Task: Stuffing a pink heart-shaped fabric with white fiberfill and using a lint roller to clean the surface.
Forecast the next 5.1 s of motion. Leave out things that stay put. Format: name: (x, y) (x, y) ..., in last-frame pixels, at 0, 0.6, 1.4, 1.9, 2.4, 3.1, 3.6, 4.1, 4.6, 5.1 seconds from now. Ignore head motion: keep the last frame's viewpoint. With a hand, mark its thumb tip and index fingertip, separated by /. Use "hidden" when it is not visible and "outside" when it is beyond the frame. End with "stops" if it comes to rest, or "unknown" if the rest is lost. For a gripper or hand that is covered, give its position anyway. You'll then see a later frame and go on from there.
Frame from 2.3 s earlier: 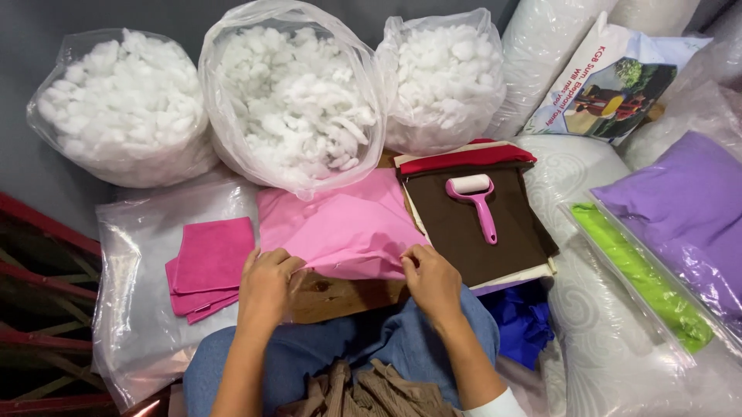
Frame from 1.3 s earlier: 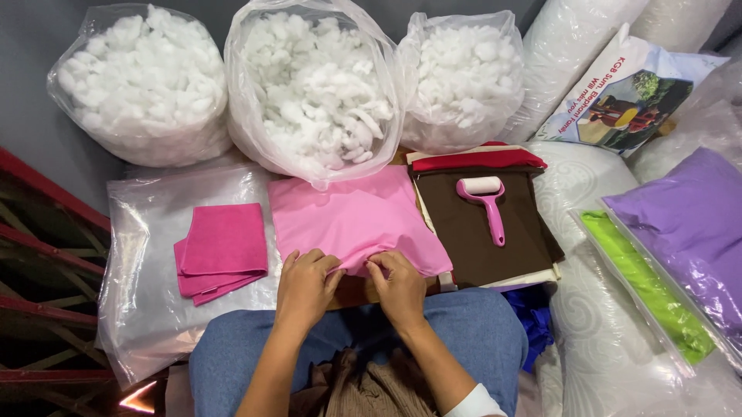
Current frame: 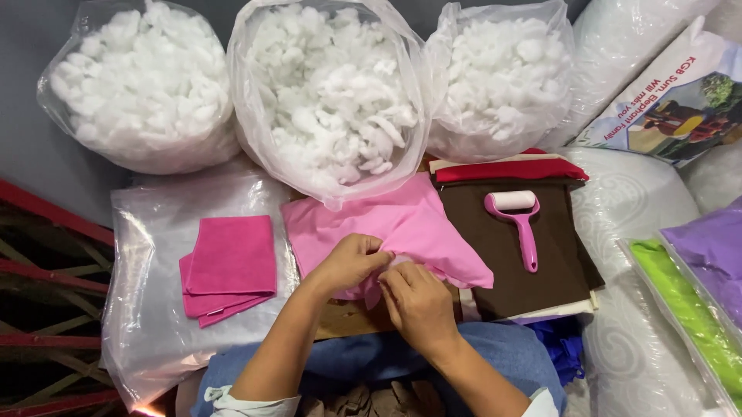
left hand: (393, 255)/(373, 268) (371, 265)/(363, 269) (318, 229)/(317, 227) (329, 252)/(332, 255) (350, 255)/(349, 239) (368, 260)/(364, 254) (336, 262)/(340, 264) (318, 265)/(315, 270) (328, 269)/(323, 276) (347, 277)/(353, 268)
right hand: (386, 278)/(385, 282) (399, 263)/(402, 264) (421, 279)/(416, 252) (487, 229)/(483, 224) (380, 262)/(379, 255) (378, 257)/(374, 253) (397, 258)/(393, 254) (410, 250)/(408, 250) (388, 257)/(383, 249) (356, 275)/(357, 261)

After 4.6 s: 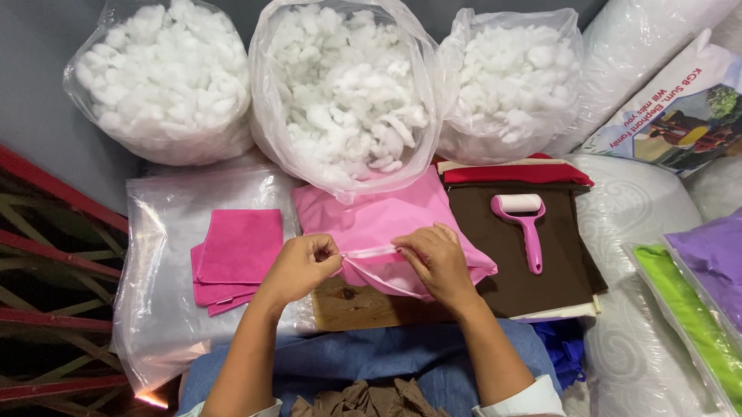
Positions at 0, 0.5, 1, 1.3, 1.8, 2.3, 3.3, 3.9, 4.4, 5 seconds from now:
light pink stuffed pillow: (385, 229) (383, 227) (384, 228) (386, 219) (377, 260) (376, 256) (378, 257) (378, 252) (377, 247) (378, 254)
left hand: (340, 262)/(335, 268) (359, 270)/(365, 261) (366, 268)/(371, 262) (324, 238)/(328, 229) (359, 286)/(350, 259) (383, 260)/(374, 246) (353, 212)/(327, 197) (384, 259)/(365, 232) (378, 279)/(368, 252) (334, 272)/(316, 258)
right hand: (399, 252)/(394, 244) (368, 268)/(369, 254) (379, 265)/(378, 254) (437, 249)/(436, 237) (451, 273)/(458, 254) (392, 253)/(396, 234) (388, 204)/(400, 192) (391, 249)/(402, 224) (386, 272)/(390, 247) (357, 336)/(345, 293)

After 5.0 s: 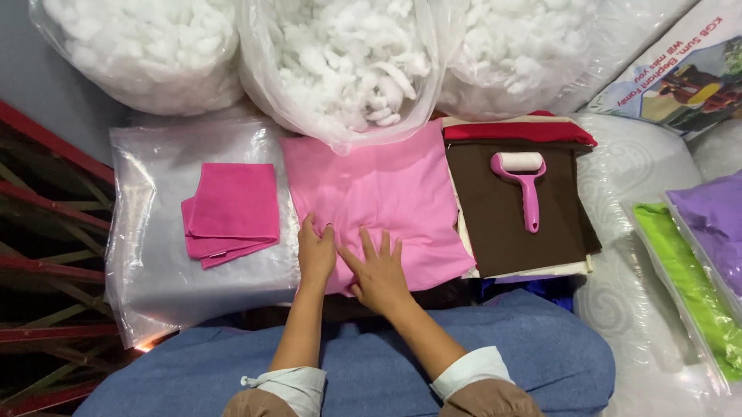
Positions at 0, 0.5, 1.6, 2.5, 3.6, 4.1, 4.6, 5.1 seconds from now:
light pink stuffed pillow: (377, 208) (400, 220) (381, 230) (376, 223) (374, 225) (376, 215) (374, 218) (421, 203)
left hand: (331, 226)/(313, 212) (321, 232)/(301, 200) (370, 234)/(352, 203) (367, 191)/(348, 168) (368, 235)/(350, 211) (368, 224)/(353, 201) (381, 182)/(378, 173) (417, 168)/(409, 170)
right hand: (354, 289)/(342, 246) (521, 170)/(497, 172) (392, 213)/(404, 185) (377, 181)/(386, 158) (384, 231)/(392, 206) (387, 219)/(393, 194) (421, 213)/(457, 191) (454, 200)/(490, 151)

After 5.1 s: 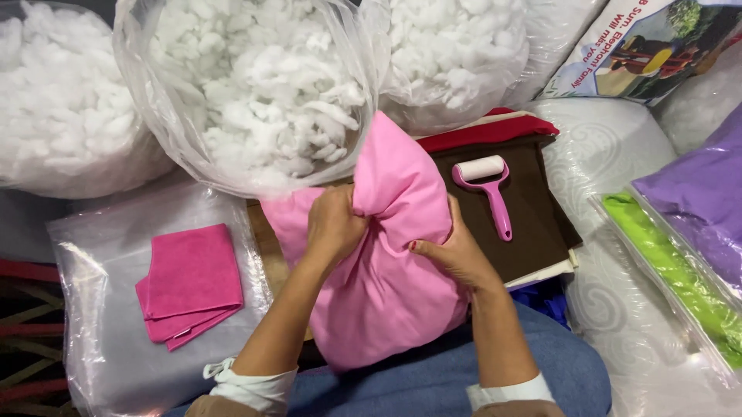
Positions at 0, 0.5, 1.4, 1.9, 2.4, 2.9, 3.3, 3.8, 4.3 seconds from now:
light pink stuffed pillow: (377, 249) (366, 257) (347, 275) (354, 265) (344, 277) (351, 283) (327, 257) (344, 227) (386, 264)
left hand: (367, 210)/(360, 213) (327, 253)/(313, 212) (341, 249)/(342, 216) (345, 260)/(350, 237) (336, 254)/(349, 236) (349, 264)/(351, 240) (288, 243)/(280, 217) (263, 227)/(207, 200) (336, 283)/(349, 254)
right hand: (405, 245)/(436, 182) (379, 241)/(401, 247) (349, 282)/(346, 201) (374, 216)/(381, 224) (371, 219)/(376, 230) (346, 238)/(359, 236) (444, 205)/(439, 193) (435, 207)/(429, 203) (393, 273)/(406, 261)

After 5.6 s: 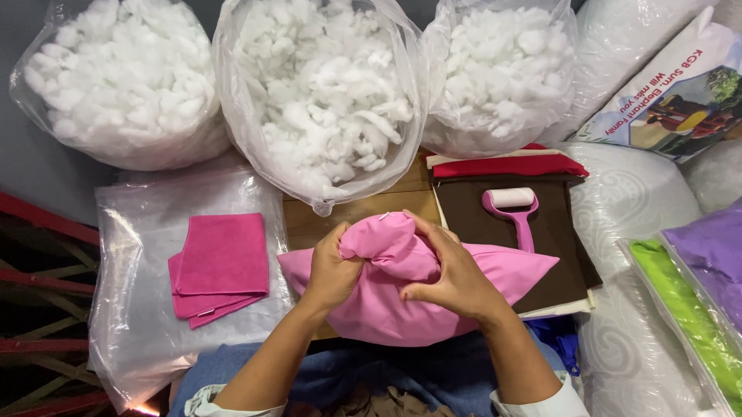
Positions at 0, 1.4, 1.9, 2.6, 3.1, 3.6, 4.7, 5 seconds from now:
light pink stuffed pillow: (403, 278) (432, 280) (367, 285) (371, 275) (372, 267) (371, 274) stops
left hand: (366, 249)/(361, 250) (350, 310)/(345, 271) (351, 290)/(328, 254) (358, 234)/(336, 214) (368, 269)/(352, 243) (382, 308)/(366, 277) (358, 245)/(337, 223) (358, 243)/(337, 220)
right hand: (396, 303)/(406, 216) (451, 293)/(434, 279) (417, 255)/(435, 227) (383, 223)/(394, 198) (383, 268)/(390, 239) (388, 306)/(395, 271) (375, 228)/(384, 205) (383, 233)/(393, 206)

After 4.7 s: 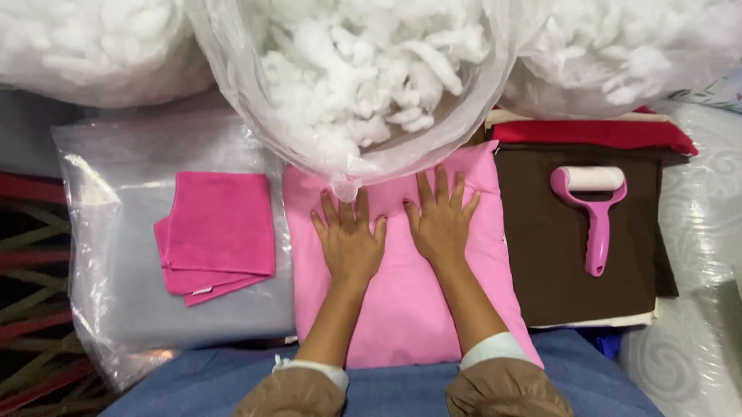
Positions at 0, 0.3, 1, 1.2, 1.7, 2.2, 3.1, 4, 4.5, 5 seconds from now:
light pink stuffed pillow: (403, 257) (403, 256) outside (409, 322) (402, 282) (395, 267) (395, 264) (391, 259) (389, 250) (414, 269)
left hand: (384, 219)/(361, 191) (384, 216)/(362, 188) (418, 366)/(403, 305) (306, 259)/(307, 231) (373, 274)/(359, 246) (379, 243)/(357, 212) (409, 266)/(389, 225) (379, 260)/(356, 228) (359, 204)/(339, 180) (304, 220)/(297, 197)
right hand: (407, 201)/(421, 171) (416, 209)/(432, 175) outside (589, 357)/(662, 294) (430, 261)/(459, 226) (408, 234)/(420, 203) (421, 258)/(435, 222) (395, 260)/(403, 230) (408, 198)/(417, 169) (510, 214)/(508, 200)

